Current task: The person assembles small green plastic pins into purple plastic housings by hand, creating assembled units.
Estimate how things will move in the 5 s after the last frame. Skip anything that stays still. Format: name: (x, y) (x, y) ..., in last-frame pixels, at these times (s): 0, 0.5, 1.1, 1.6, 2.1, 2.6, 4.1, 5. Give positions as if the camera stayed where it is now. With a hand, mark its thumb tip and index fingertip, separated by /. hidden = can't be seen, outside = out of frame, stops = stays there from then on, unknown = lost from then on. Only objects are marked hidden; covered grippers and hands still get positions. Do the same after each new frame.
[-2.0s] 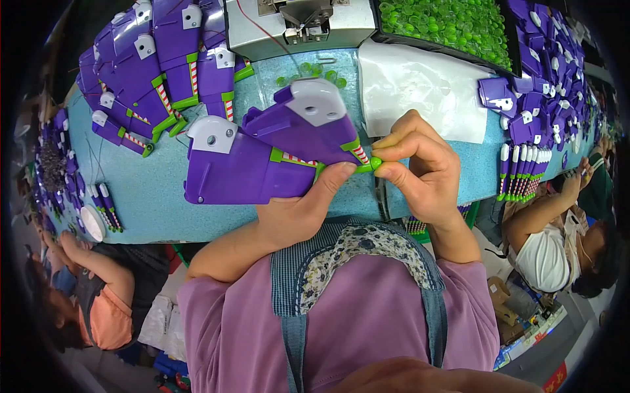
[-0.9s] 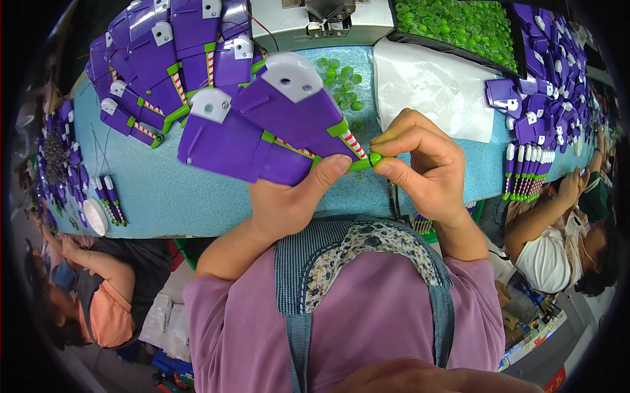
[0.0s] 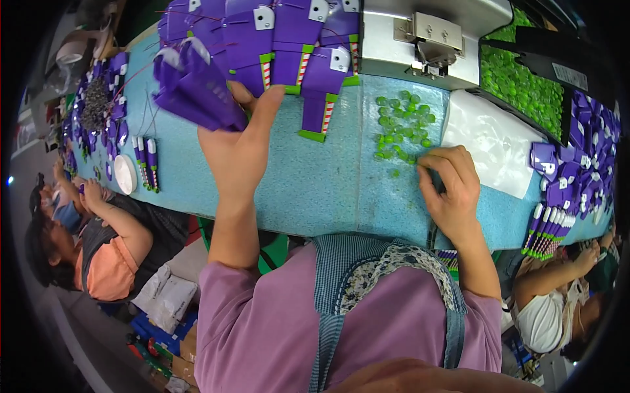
bunch of purple plastic housings: (197, 88) (209, 93) (366, 119) (361, 115) (340, 161) (331, 139) (347, 129) (349, 143)
purple plastic housing: (248, 44) (275, 68) (420, 138) (431, 128) (413, 139) (399, 126) (364, 134) (375, 154)
small green plastic pin: (413, 161) (424, 173) (439, 192) (509, 145) (468, 197) (437, 191) hidden hidden
small green plastic pin: hidden hidden hidden hidden hidden hidden (431, 204) (504, 166)
left hand: (278, 92)/(252, 102) (306, 114)/(296, 82) (428, 187)/(426, 159) (407, 172)/(408, 139) (428, 197)/(431, 179) (410, 188)/(415, 169) (422, 204)/(420, 156) (420, 190)/(422, 159)
right hand: (425, 171)/(426, 163) (448, 179)/(449, 169) (434, 199)/(447, 183) (508, 152)/(515, 150) (461, 205)/(467, 190) (437, 194)/(444, 188) (425, 216)/(439, 193) (499, 172)/(508, 164)

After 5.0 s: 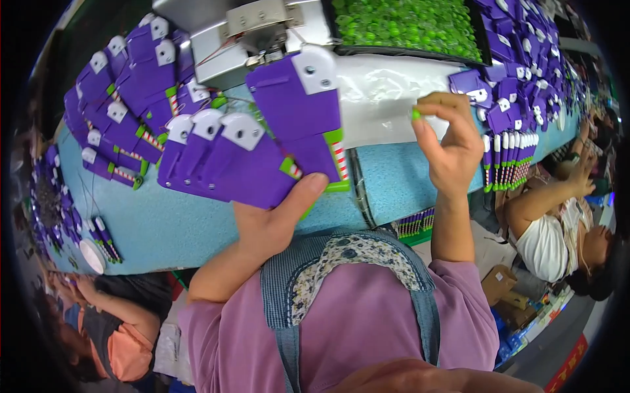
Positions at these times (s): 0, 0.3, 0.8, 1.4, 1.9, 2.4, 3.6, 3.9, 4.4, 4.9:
bunch of purple plastic housings: (222, 165) (219, 181) (216, 194) (144, 185) (161, 101) (146, 159) (227, 144) (220, 156) (209, 175) (203, 178)
purple plastic housing: (246, 165) (244, 177) (241, 189) hidden hidden hidden hidden hidden hidden hidden
purple plastic housing: (300, 113) (292, 110) (285, 123) (155, 152) (148, 155) (140, 158) (227, 141) (227, 156) (206, 174) (193, 183)
purple plastic housing: (194, 98) (194, 98) (194, 98) (194, 98) (194, 98) (201, 127) (314, 130) (306, 115) (284, 106) (260, 104)
small green plastic pin: (416, 115) (368, 177) (340, 181) (219, 195) hidden hidden hidden hidden hidden hidden
small green plastic pin: hidden hidden hidden (314, 116) (317, 117) (319, 155) (421, 91) (408, 124) (340, 189) (327, 192)
left hand: (315, 180)/(304, 148) (322, 177)/(309, 157) (312, 180)/(303, 168) (190, 211)/(189, 158) (174, 122)/(142, 127) (209, 175)/(204, 133) (288, 183)/(284, 141) (298, 184)/(284, 131) (297, 173)/(276, 141) (281, 187)/(256, 131)
right hand: (413, 123)/(419, 110) (363, 190)/(363, 168) (337, 189)/(341, 176) (325, 125)/(316, 118) (332, 121)/(324, 112) (328, 161)/(324, 149) (424, 98)/(430, 91) (401, 133)/(410, 117) (334, 204)/(335, 180) (323, 204)/(326, 185)

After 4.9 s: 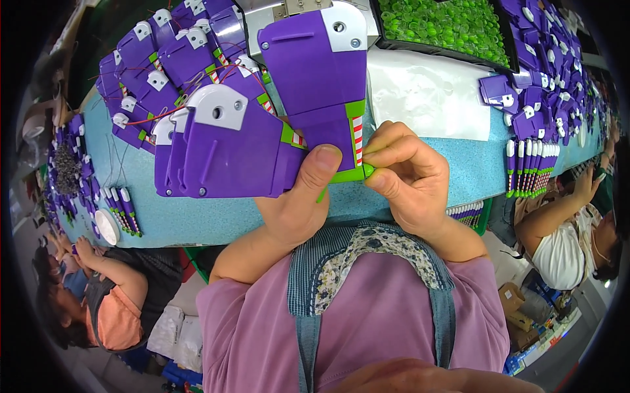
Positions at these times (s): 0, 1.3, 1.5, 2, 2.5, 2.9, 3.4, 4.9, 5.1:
bunch of purple plastic housings: (246, 147) outside outside outside outside outside outside hidden hidden
small green plastic pin: hidden hidden hidden hidden hidden hidden hidden (393, 108) (367, 133)
left hand: (329, 157)/(309, 103) outside outside outside outside outside outside (347, 97)/(358, 98) (345, 135)/(361, 138)
right hand: (363, 183)/(368, 164) (357, 106)/(352, 96) (356, 102)/(352, 91) (365, 109)/(365, 96) (373, 118)/(373, 104) (373, 118)/(373, 104) (379, 121)/(382, 105) (388, 116)/(403, 86) (368, 137)/(380, 110)

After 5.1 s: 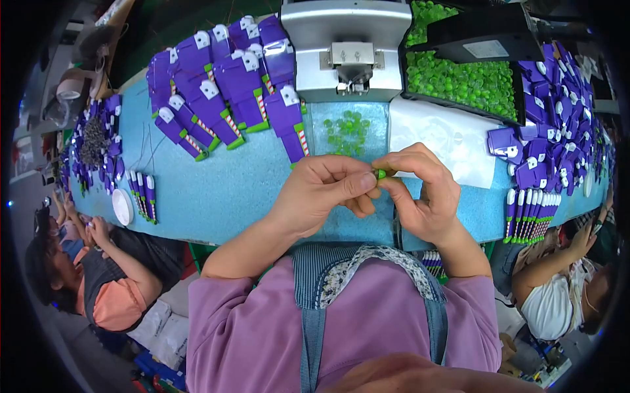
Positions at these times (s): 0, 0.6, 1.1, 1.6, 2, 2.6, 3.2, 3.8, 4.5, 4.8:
purple plastic housing: (286, 120) (286, 120) (272, 129) (339, 149) (335, 162) (264, 159) (241, 92) (299, 147) (303, 150) (294, 164)
purple plastic housing: (239, 90) (239, 90) (239, 90) (239, 90) (239, 90) (239, 90) (252, 100) (339, 155) (364, 139) (343, 145)
small green plastic pin: (380, 174) (391, 183) (464, 148) (434, 185) (399, 200) (318, 189) hidden hidden hidden hidden
small green plastic pin: hidden hidden hidden hidden hidden hidden (383, 139) (370, 196) (462, 144) (440, 173)
left hand: (362, 174)/(374, 178) (314, 161)/(288, 157) (287, 167)/(289, 151) (369, 197)/(362, 159) (367, 207)/(363, 178) (300, 191)/(309, 173) (263, 120)/(233, 118) (363, 196)/(358, 178) (346, 190)/(349, 160) (363, 192)/(360, 172)
right hand: (380, 178)/(392, 158) (389, 189)/(395, 178) (465, 155)/(471, 149) (428, 193)/(432, 178) (395, 210)/(400, 194) (382, 161)/(383, 154) (390, 143)/(383, 133) (371, 202)/(378, 186) (464, 151)/(469, 146) (434, 180)/(439, 169)

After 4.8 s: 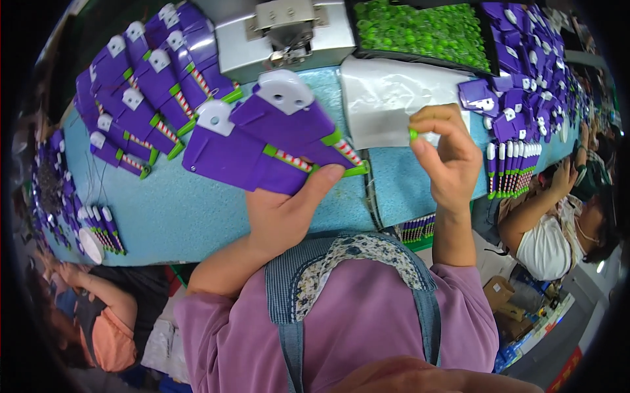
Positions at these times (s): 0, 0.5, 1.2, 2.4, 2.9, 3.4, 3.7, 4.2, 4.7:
purple plastic housing: (236, 155) (234, 165) (101, 190) (220, 125) (207, 133) (189, 165) (185, 174) (123, 185) (113, 156)
purple plastic housing: (290, 120) (302, 128) (102, 188) (250, 133) (248, 136) (234, 165) (230, 174) (128, 179) (116, 152)
purple plastic housing: (141, 120) (141, 120) (141, 120) (304, 132) (314, 122) (297, 124) (299, 126) (146, 169) (125, 147)
purple plastic housing: hidden hidden hidden hidden hidden hidden hidden (132, 108) (149, 116)
small green plastic pin: (413, 134) (362, 174) hidden hidden hidden hidden hidden hidden hidden
small green plastic pin: hidden hidden hidden (341, 180) (433, 98) (387, 163) (361, 172) hidden hidden
left hand: (325, 171)/(318, 148) (336, 185)/(326, 160) (142, 164)/(134, 181) (329, 178)/(319, 150) (299, 170)/(294, 136) (330, 182)/(325, 158) (331, 181)/(323, 156) (199, 174)/(190, 162) (177, 138)/(159, 140)
right hand: (407, 143)/(413, 129) (359, 184)/(364, 172) (328, 121)/(316, 115) (340, 188)/(343, 169) (434, 106)/(440, 100) (380, 173)/(384, 154) (358, 180)/(361, 168) (326, 100)/(322, 94) (342, 123)/(336, 108)

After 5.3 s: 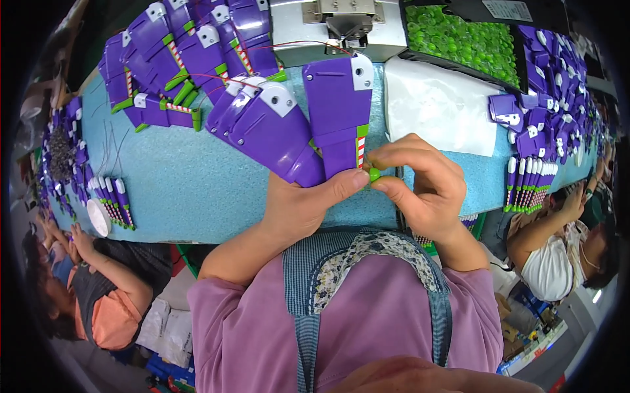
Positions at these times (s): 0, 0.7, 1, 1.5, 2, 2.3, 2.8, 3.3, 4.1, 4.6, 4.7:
purple plastic housing: (228, 116) (230, 108) (227, 135) (221, 158) (177, 138) (119, 165) (123, 137) (190, 145) (231, 119) (249, 112) (255, 107)
purple plastic housing: (248, 118) (250, 117) (259, 144) (260, 161) (190, 137) (127, 159) (131, 131) (201, 142) (250, 120) (266, 116) (270, 111)
purple plastic housing: (278, 133) (280, 138) (298, 161) (302, 176) (201, 138) (137, 150) (140, 126) (212, 142) (271, 124) (281, 122) (284, 117)
purple plastic housing: (340, 108) (355, 103) (341, 107) (350, 114) (216, 135) (143, 143) (146, 121) (218, 147) (286, 134) (301, 132) (306, 127)
purple plastic housing: (162, 111) (162, 111) (162, 111) (162, 111) (162, 111) (162, 111) (165, 110) (292, 125) (347, 109) (364, 113) (373, 113)
small green plastic pin: (374, 174) (465, 104) (436, 152) (393, 173) (293, 177) hidden hidden hidden hidden hidden hidden
left hand: (361, 175)/(351, 142) (327, 164)/(328, 135) (366, 168)/(358, 158) (362, 178)/(363, 155) (276, 166)/(275, 144) (182, 134)/(172, 141) (176, 117)/(165, 127) (298, 173)/(280, 143) (362, 173)/(349, 136) (370, 180)/(362, 135) (368, 177)/(361, 135)
right hand: (373, 183)/(382, 160) (464, 114)/(471, 109) (430, 161)/(435, 144) (391, 181)/(395, 169) (360, 115)/(352, 103) (366, 91)/(345, 78) (369, 104)/(360, 94) (356, 164)/(346, 153) (378, 179)/(385, 162) (376, 189)/(388, 171) (385, 184)/(397, 166)

